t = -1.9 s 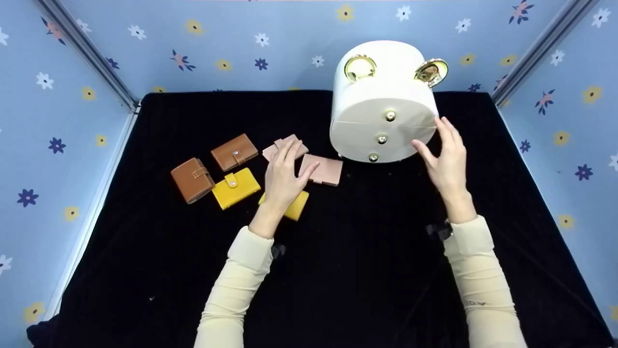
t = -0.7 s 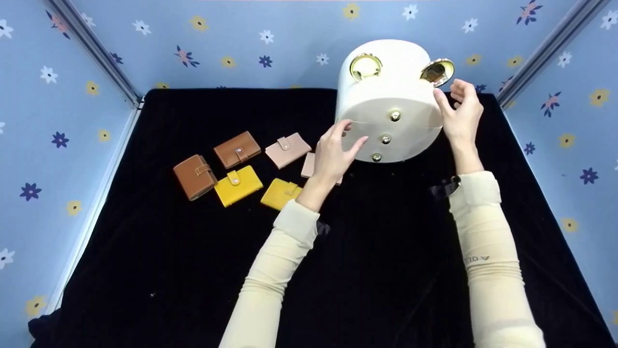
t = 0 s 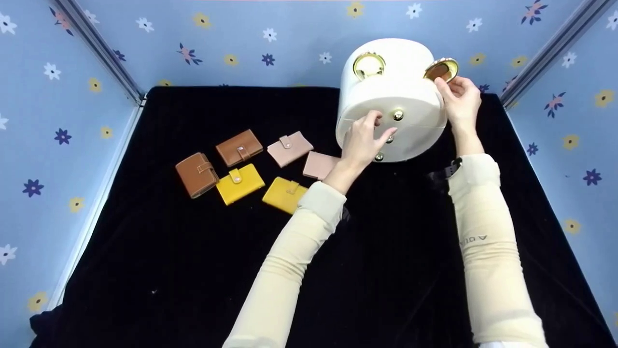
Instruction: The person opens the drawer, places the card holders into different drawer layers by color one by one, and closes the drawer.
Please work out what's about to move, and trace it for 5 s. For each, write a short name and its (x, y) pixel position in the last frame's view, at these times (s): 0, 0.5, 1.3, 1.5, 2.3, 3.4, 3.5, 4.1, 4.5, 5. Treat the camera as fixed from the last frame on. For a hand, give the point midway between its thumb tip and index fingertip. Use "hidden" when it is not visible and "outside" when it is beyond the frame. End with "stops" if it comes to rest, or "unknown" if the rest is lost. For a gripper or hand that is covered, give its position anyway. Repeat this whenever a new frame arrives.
white arched drawer with gold knob: (397, 110) (397, 110) (397, 111) (397, 111) (398, 120) (398, 142) (399, 143) stops
left hand: (382, 120) (391, 117) (392, 116) (392, 115) (393, 130) (395, 153) (394, 155) (393, 160) (388, 165) (368, 175)

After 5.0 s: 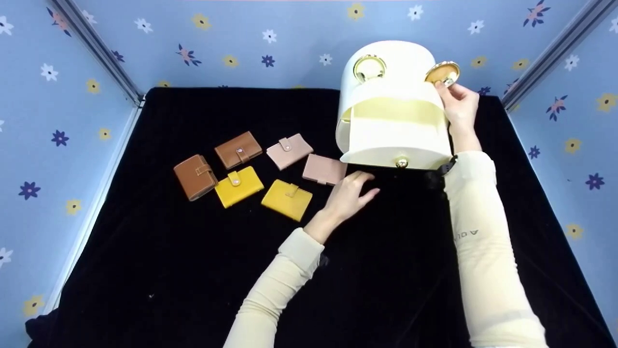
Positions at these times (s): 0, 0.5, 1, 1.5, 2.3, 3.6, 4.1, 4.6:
left hand: (368, 179) (345, 179) (335, 172) (329, 169) (327, 168) (325, 170) (318, 170) (309, 167)

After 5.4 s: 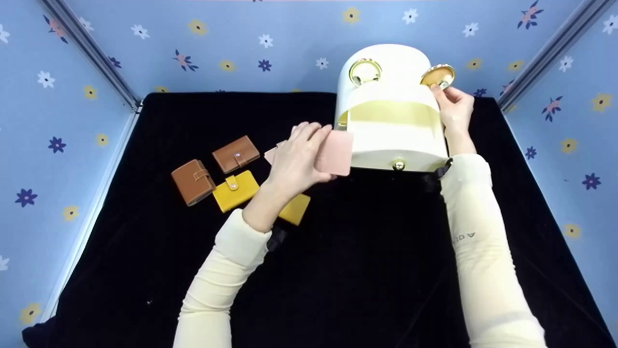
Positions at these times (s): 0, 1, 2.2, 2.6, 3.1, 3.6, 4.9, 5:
pink card holder: (329, 152) (385, 117) (382, 136) stops
left hand: (325, 147) (380, 115) (386, 109) (363, 108) (330, 113) (307, 125) (284, 148) (284, 148)

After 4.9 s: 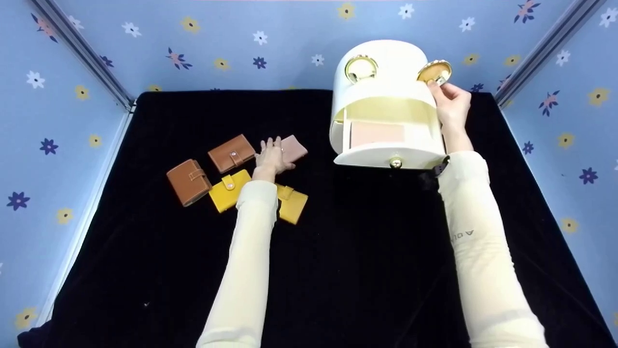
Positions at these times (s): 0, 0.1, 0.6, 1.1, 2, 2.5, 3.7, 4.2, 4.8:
pink card holder with snap strap: (288, 151) (288, 151) (287, 151) (287, 151) (287, 151) (289, 150) (313, 132) (340, 118) (378, 108)
left hand: (280, 147) (280, 147) (280, 148) (280, 149) (277, 152) (279, 149) (304, 135) (327, 119) (364, 108)

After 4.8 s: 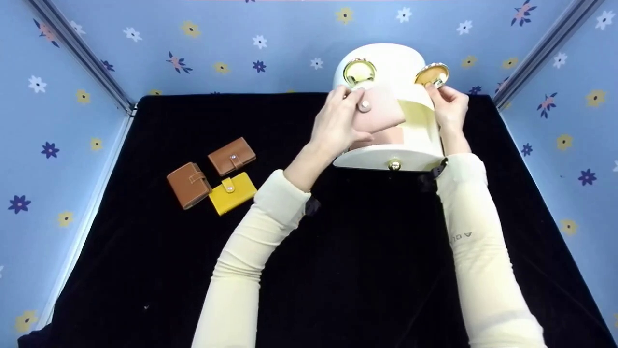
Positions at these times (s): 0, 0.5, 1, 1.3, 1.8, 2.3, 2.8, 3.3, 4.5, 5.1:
white arched drawer with gold knob: (391, 154) (391, 154) (391, 154) (391, 154) (391, 154) (391, 154) (391, 154) (391, 153) (390, 133) (390, 117)
pink card holder with snap strap: (376, 110) (397, 109) (398, 131) (398, 131) (398, 131) (398, 131) (398, 131) (398, 131) (398, 131) hidden
left hand: (363, 111) (383, 110) (390, 107) (392, 111) (396, 127) (395, 150) (389, 167) (389, 168) (388, 147) (387, 131)

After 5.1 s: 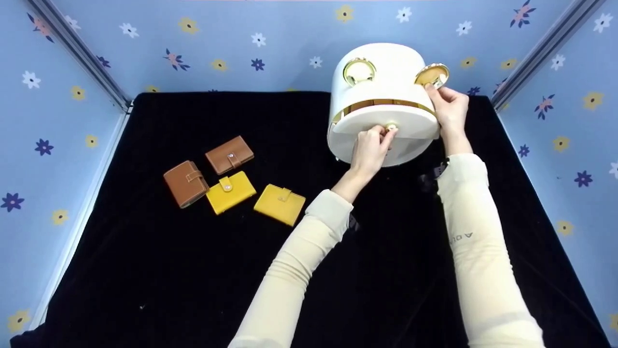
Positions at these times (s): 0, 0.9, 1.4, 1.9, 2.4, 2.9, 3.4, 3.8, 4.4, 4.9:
white rectangular drawer with gold knob: (399, 144) (399, 144) (399, 144) (385, 141) (385, 141) (384, 144) (383, 156) (384, 166) (384, 174) (384, 176)
left hand: (386, 131) (384, 124) (381, 132) (374, 143) (377, 144) (378, 148) (379, 160) (381, 171) (382, 181) (381, 182)

